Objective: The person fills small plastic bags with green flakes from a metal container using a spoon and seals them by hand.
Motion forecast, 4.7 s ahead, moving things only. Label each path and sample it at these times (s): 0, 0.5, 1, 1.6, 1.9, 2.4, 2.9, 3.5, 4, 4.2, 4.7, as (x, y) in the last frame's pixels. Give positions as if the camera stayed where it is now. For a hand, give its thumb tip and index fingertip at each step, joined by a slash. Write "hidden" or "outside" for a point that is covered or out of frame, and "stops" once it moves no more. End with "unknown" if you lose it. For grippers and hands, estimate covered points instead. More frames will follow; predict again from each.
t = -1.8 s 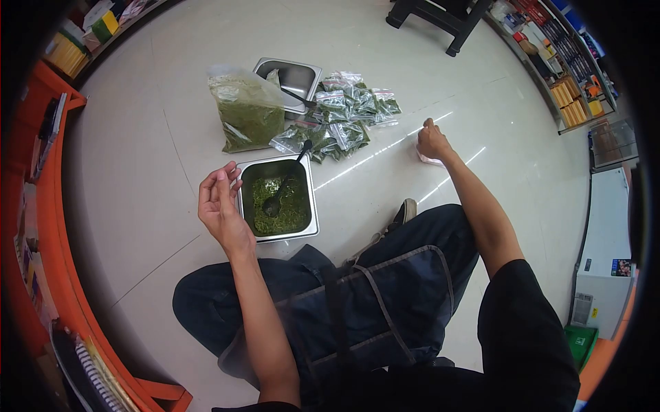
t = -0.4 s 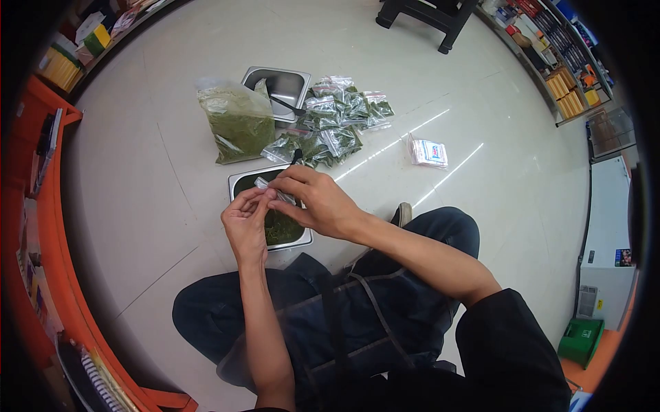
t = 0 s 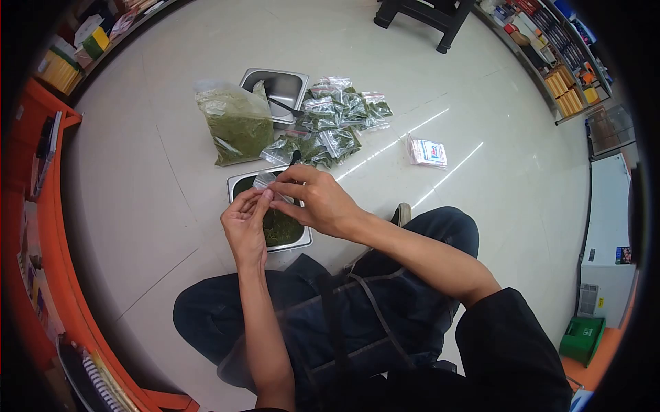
small clear zip bag: (269, 184) (267, 188) (264, 191) (272, 197) (274, 188) (271, 195) (277, 192) (290, 203) (290, 212) (264, 208) (247, 230)
black spoon: (294, 163) (294, 163) (294, 163) (294, 163) (294, 163) (294, 163) (294, 163) (294, 163) (294, 163) (294, 163) (279, 206)
left hand: (267, 194)/(265, 188) (271, 192)/(267, 187) (271, 192)/(265, 189) (282, 195)/(286, 201) (283, 201)/(289, 214) (273, 200)/(284, 214) (285, 206)/(291, 220) (297, 213)/(289, 188) (295, 212)/(290, 196) (279, 203)/(269, 197) (247, 193)/(246, 205)
right hand: (279, 203)/(273, 189) (281, 203)/(279, 189) (285, 200)/(278, 192) (291, 198)/(296, 192) (295, 184)/(296, 176) (291, 211)/(280, 202) (298, 202)/(286, 192) (287, 222)/(282, 213) (286, 227)/(286, 221) (286, 206)/(280, 197) (299, 187)/(289, 178)

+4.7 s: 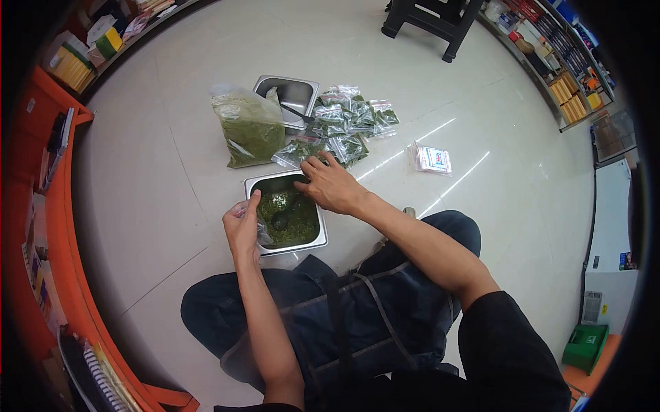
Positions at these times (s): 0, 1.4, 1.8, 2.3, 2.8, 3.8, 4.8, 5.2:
black spoon: (290, 204) (279, 214) (286, 209) (297, 208) (290, 199) (289, 186) (301, 209) (305, 200)
right hand: (309, 189)/(299, 180) (317, 199)/(310, 200) (320, 194)/(321, 195) (325, 188)/(329, 190) (318, 184)/(325, 187) (319, 180)/(323, 184) (319, 210)/(313, 209) (337, 188)/(327, 192)

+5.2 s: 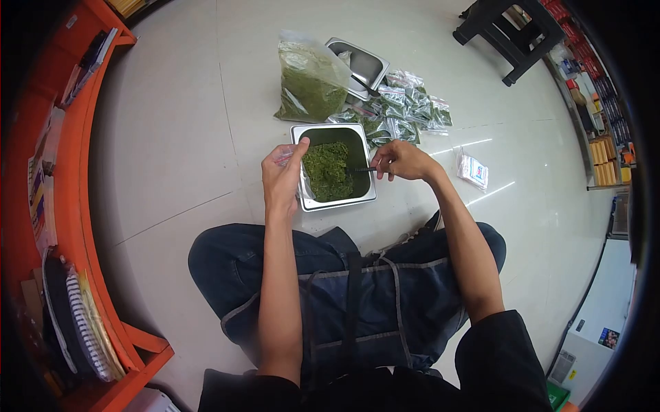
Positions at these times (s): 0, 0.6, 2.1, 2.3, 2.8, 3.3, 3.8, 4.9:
small clear zip bag: (299, 175) (299, 176) (300, 177) (301, 177) (301, 177) (301, 177) (298, 178) (319, 158)
black spoon: (362, 170) (359, 165) (358, 160) (358, 162) (359, 161) (358, 157) (359, 148) (353, 149)
left hand: (307, 140)/(303, 151) (308, 140)/(304, 152) (307, 140)/(303, 151) (307, 141)/(303, 152) (307, 141)/(303, 152) (307, 141)/(303, 153) (306, 145)/(297, 157) (323, 166)/(318, 142)
right hand: (388, 168)/(376, 169) (385, 162)/(378, 163) (383, 161)/(377, 161) (382, 161)/(377, 161) (383, 161)/(378, 160) (384, 157)/(378, 154) (386, 145)/(382, 147) (387, 143)/(380, 142)

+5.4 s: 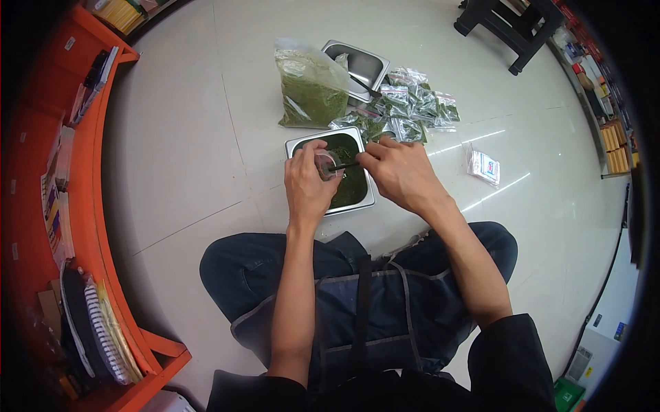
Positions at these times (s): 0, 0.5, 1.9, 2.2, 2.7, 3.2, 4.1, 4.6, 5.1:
small clear zip bag: (325, 166) (321, 164) (344, 160) (344, 163) (344, 165) (349, 168) (345, 170) (340, 167) (339, 172)
black spoon: (345, 166) (361, 151) (375, 124) stops
left hand: (338, 170)/(325, 147) (346, 162)/(319, 141) (331, 152)/(334, 149) (331, 152)/(335, 150) (334, 157)/(336, 154) (342, 162)/(343, 158) (342, 162)/(342, 158) (338, 161)/(337, 156) (345, 168)/(345, 163)
right hand: (375, 168)/(372, 164) (379, 160)/(368, 149) (355, 148)/(356, 145) (359, 155)/(363, 153) (359, 159)/(362, 154) (360, 164)/(362, 159) (354, 166)/(359, 161) (357, 160)/(361, 155) (355, 166)/(356, 162)

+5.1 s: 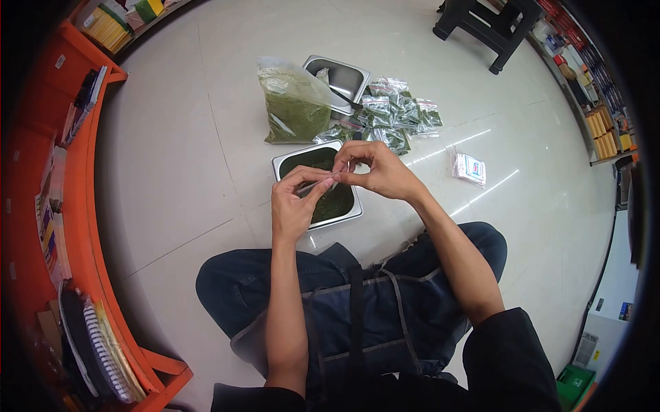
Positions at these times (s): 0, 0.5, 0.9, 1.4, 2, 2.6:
small clear zip bag: (324, 185) (325, 183) (326, 178) (328, 177) (330, 173) (319, 180)
left hand: (330, 181)/(330, 177) (326, 177)/(327, 169) (326, 173)/(326, 166) (322, 174)/(323, 169) (318, 173)/(318, 166) (317, 174)/(302, 163)
right hand: (339, 179)/(340, 175) (340, 176)/(340, 172) (335, 170)/(337, 167) (335, 172)/(334, 169) (343, 164)/(341, 163) (331, 180)/(331, 175)

